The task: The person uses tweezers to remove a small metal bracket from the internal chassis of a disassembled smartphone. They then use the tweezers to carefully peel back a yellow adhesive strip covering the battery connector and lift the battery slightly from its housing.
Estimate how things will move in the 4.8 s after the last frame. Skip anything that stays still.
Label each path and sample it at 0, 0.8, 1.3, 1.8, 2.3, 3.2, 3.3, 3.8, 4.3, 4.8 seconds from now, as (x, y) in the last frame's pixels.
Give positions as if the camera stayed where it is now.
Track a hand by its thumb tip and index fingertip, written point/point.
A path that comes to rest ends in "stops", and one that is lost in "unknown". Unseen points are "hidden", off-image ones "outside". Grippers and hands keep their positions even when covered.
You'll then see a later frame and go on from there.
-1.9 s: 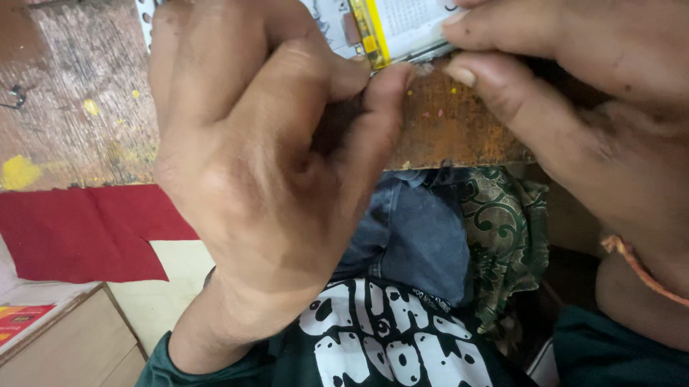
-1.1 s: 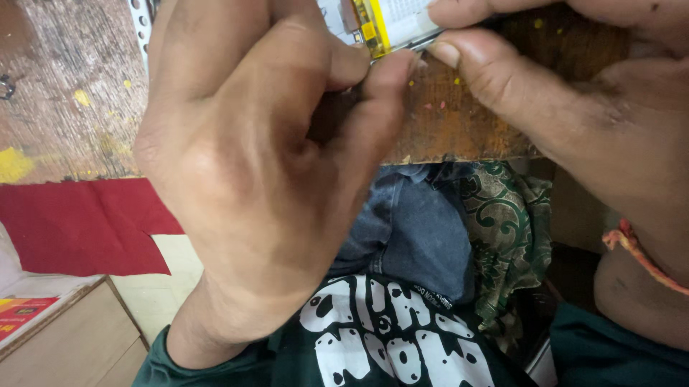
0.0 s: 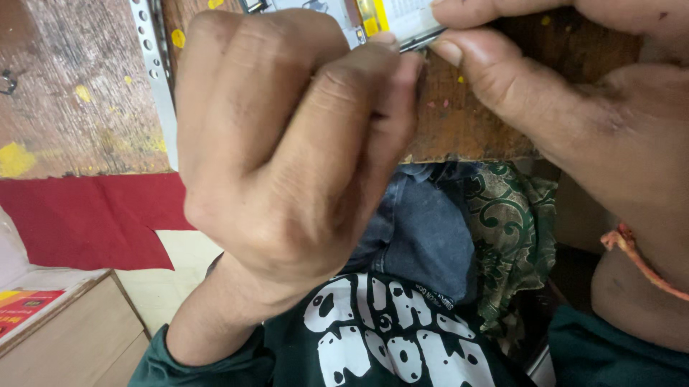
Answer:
disassembled smartphone with yellow-edged battery: (401, 19) (407, 18) (405, 23) (409, 16) (426, 17) (401, 22) (398, 21) (392, 22) (358, 26) (363, 20)
left hand: (365, 97)/(344, 40) (368, 119)/(347, 65) (449, 198)/(402, 65) (370, 155)/(347, 69) unknown
right hand: (486, 90)/(499, 45) (467, 70)/(471, 43) (468, 80)/(473, 45) (475, 86)/(481, 47) (484, 96)/(494, 55) (459, 56)/(437, 51) (454, 59)/(439, 52) (466, 31)/(472, 66) (454, 17)/(459, 26) (466, 29)/(445, 49)

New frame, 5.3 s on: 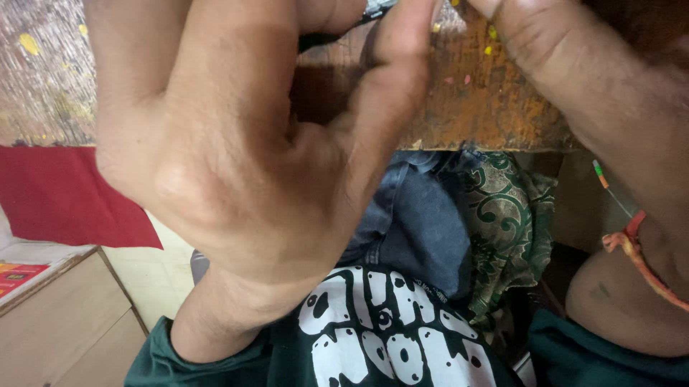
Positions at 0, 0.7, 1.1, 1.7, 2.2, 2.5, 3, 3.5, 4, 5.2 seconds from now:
disassembled smartphone with yellow-edged battery: (377, 6) (374, 2) outside outside outside outside outside outside outside (562, 218)
right hand: (500, 22)/(478, 24) (557, 65)/(531, 59) (514, 20)/(456, 20) (516, 11)/(474, 13) (512, 15)/(470, 24) (497, 33)/(469, 29) (532, 84)/(518, 59) (548, 206)/(578, 197) (489, 39)/outside unknown

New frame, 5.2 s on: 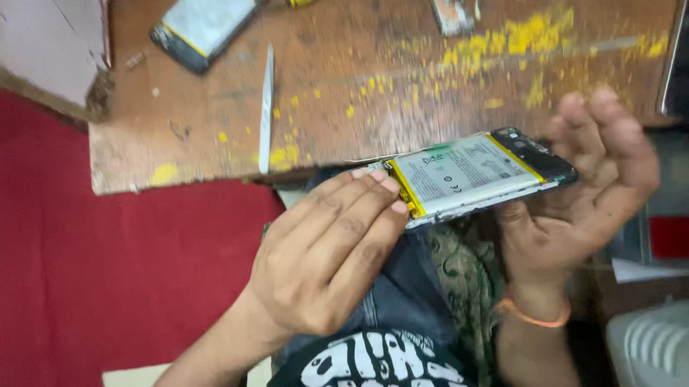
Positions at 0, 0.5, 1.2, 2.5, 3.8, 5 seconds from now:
disassembled smartphone with yellow-edged battery: (463, 177) (478, 246) (501, 253) (501, 246) (489, 241) (462, 217)
left hand: (390, 227)/(393, 199) (405, 304)/(402, 285) (417, 314)/(422, 292) (412, 315)/(423, 279) (409, 310)/(416, 277) (337, 280)/(329, 261)
right hand: (489, 198)/(575, 138) (508, 314)/(455, 176) (509, 311)/(482, 203) (481, 293)/(478, 212) (484, 286)/(465, 215) (473, 281)/(432, 150)

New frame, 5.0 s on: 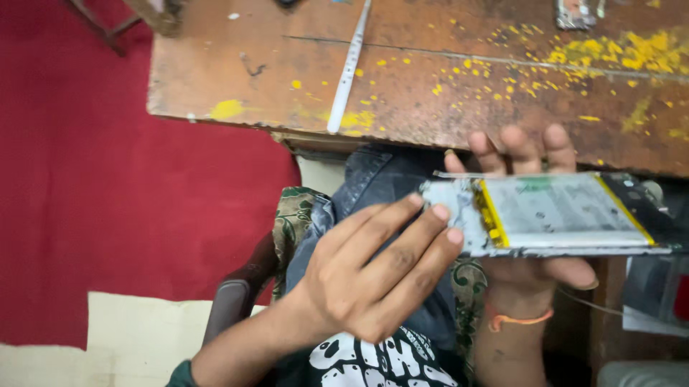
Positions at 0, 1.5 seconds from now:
disassembled smartphone with yellow-edged battery: (551, 215) (547, 156)
left hand: (447, 245)/(454, 223) (453, 148)/(459, 136)
right hand: (585, 275)/(549, 138) (601, 208)/(610, 155)

